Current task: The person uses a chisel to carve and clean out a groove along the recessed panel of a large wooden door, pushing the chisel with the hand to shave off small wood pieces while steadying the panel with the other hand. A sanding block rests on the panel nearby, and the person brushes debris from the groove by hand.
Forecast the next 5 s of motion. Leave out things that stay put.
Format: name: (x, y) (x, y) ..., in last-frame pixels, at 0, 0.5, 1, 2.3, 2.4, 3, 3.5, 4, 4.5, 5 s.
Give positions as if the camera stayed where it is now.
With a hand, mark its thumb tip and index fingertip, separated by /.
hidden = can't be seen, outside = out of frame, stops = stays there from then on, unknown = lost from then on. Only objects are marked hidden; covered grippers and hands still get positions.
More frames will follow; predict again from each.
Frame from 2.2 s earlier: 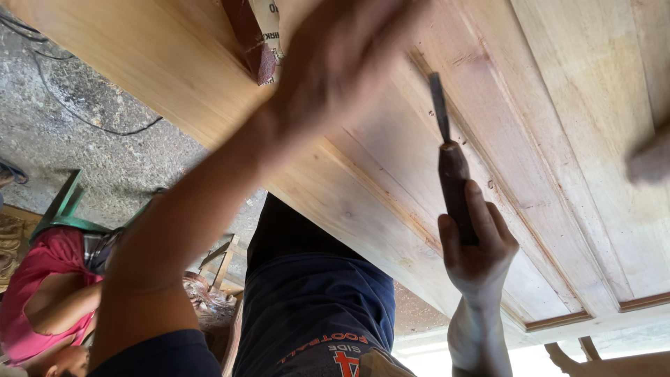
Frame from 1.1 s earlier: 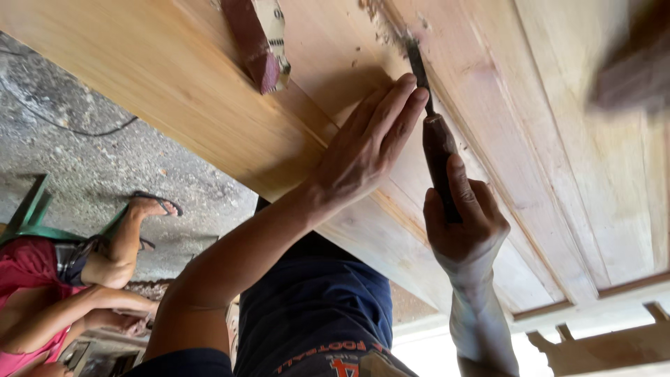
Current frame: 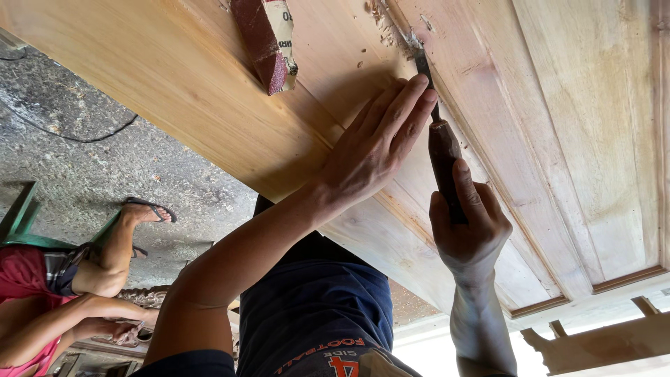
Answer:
wood chisel with dark brown handle: (442, 134) (447, 133) (452, 129) (451, 128) (448, 121) (452, 122) (455, 122) (446, 137) (449, 135) (451, 131)
left hand: (404, 123)/(429, 92) (411, 132)/(435, 102) (413, 137)/(434, 103) (407, 127)/(437, 97) (406, 124)/(432, 95) (405, 121)/(429, 91) (407, 120)/(431, 89) (414, 132)/(429, 96) (426, 139)/(441, 102) (425, 136)/(443, 100)
right hand: (442, 194)/(463, 159) (443, 186)/(456, 170) (449, 177)/(458, 164) (459, 190)/(481, 150) (459, 188)/(482, 149) (463, 193)/(484, 149) (468, 191)/(489, 146) (441, 194)/(462, 164) (447, 193)/(472, 162) (453, 198)/(475, 162)

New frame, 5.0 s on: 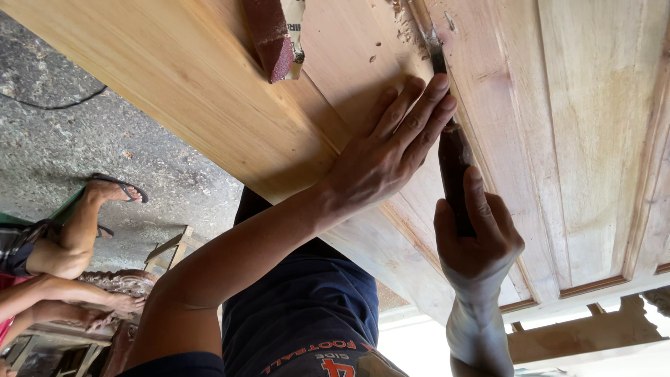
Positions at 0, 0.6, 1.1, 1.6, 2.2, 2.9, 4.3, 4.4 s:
wood chisel with dark brown handle: (453, 136) (451, 134) (453, 130) (451, 126) (432, 107) (446, 130) (454, 126) (458, 123)
left hand: (425, 138)/(449, 104) (421, 131)/(445, 99) (426, 131)/(446, 97) (421, 126)/(444, 94) (410, 120)/(418, 75) (428, 143)/(447, 103) (422, 140)/(448, 106) (417, 146)/(442, 116)
right hand: (448, 205)/(476, 171) (447, 204)/(475, 167) (449, 195)/(479, 160) (450, 195)/(479, 156) (435, 178)/(458, 142) (434, 185)/(451, 173) (450, 169)/(458, 157) (453, 166)/(464, 156)

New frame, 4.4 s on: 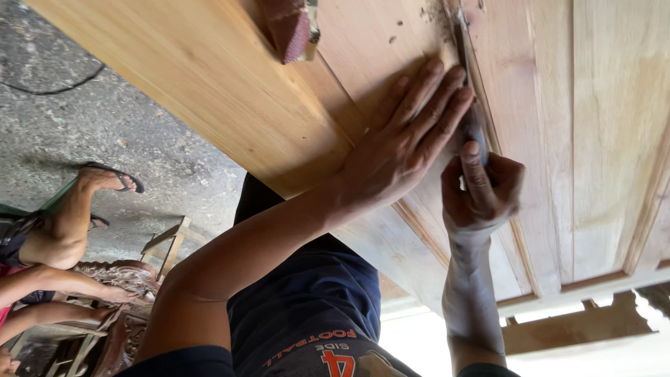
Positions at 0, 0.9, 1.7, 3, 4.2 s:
wood chisel with dark brown handle: (472, 113) (466, 108) (468, 108) (467, 129) (465, 125)
left hand: (427, 136)/(456, 105) (443, 118)/(454, 78) (448, 121)/(463, 71) (437, 140)/(455, 100) (433, 133)/(453, 91)
right hand: (464, 158)/(480, 147) (456, 163)/(478, 147) (459, 151)/(474, 142) (468, 195)/(498, 157) (466, 186)/(498, 148)

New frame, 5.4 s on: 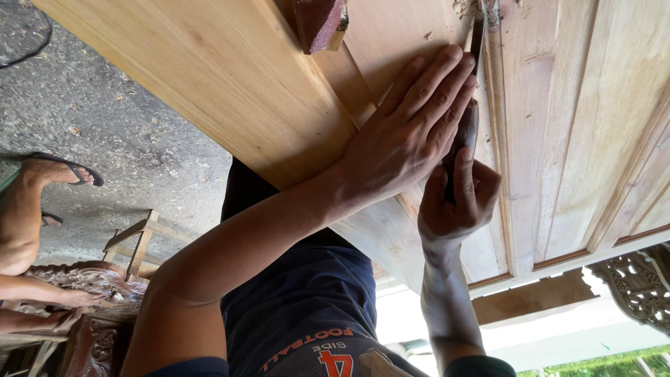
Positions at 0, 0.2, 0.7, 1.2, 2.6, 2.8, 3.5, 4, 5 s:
wood chisel with dark brown handle: (469, 113) (471, 121) (467, 133) (473, 171) (451, 115) (451, 112) (450, 113) (452, 119) (453, 110)
left hand: (454, 126)/(468, 86) (450, 127)/(468, 92) (442, 138)/(465, 104) (461, 18)/outside (436, 124)/(452, 88) stops
right hand: (447, 170)/(470, 154) (447, 178)/(474, 160) (463, 184)/(483, 157) (468, 219)/(486, 193) (428, 165)/(457, 152) (429, 161)/(458, 148) (425, 167)/(456, 154) (426, 167)/(455, 154) (428, 160)/(457, 152)

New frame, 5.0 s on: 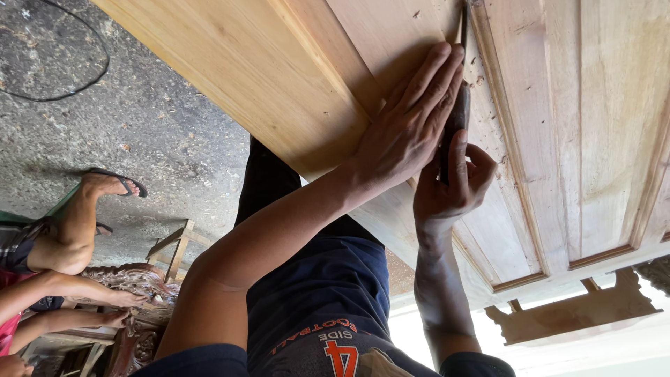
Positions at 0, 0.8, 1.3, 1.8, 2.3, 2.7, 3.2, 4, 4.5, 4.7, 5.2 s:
wood chisel with dark brown handle: (461, 96) (494, 100) (503, 104) (499, 101) (501, 100) (500, 95) (500, 90) (503, 79) (550, 144) (540, 193) (454, 114)
left hand: (444, 111)/(461, 74) (475, 114)/(493, 70) (474, 121)/(499, 68) (479, 123)/(501, 69) (472, 113)/(501, 65) (470, 109)/(501, 60) (468, 106)/(500, 56) (472, 105)/(495, 60) (448, 18)/outside (453, 223)/(422, 216) (412, 97)/(421, 46)
right hand: (440, 148)/(466, 135) (478, 153)/(502, 120) (479, 150)/(519, 123) (478, 147)/(521, 120) (482, 141)/(524, 114) (482, 141)/(524, 115) (483, 138)/(524, 109) (490, 122)/(529, 95) (536, 194)/(558, 148) (521, 231)/(539, 199) (449, 165)/(474, 143)

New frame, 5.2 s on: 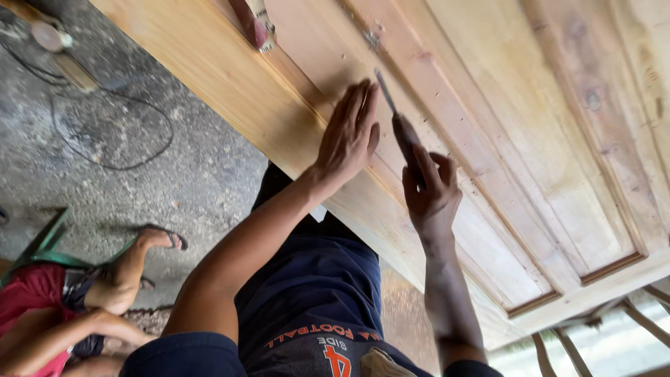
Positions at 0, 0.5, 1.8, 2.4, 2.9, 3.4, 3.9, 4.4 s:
wood chisel with dark brown handle: (403, 128) (414, 119) (420, 120) (417, 117) (420, 117) (453, 196) (399, 191) outside
left hand: (378, 124)/(372, 86) (381, 137)/(385, 93) (377, 135)/(384, 98) (378, 132)/(384, 93) (389, 126)/(389, 91) (387, 58)/(359, 9) (398, 222)/(399, 199) outside
right hand: (410, 170)/(420, 146) (431, 153)/(428, 137) (443, 156)/(433, 138) (435, 156)/(426, 134) (435, 146)/(425, 128) (457, 233)/(468, 216) (379, 231)/(406, 216) (297, 223)/(327, 200)

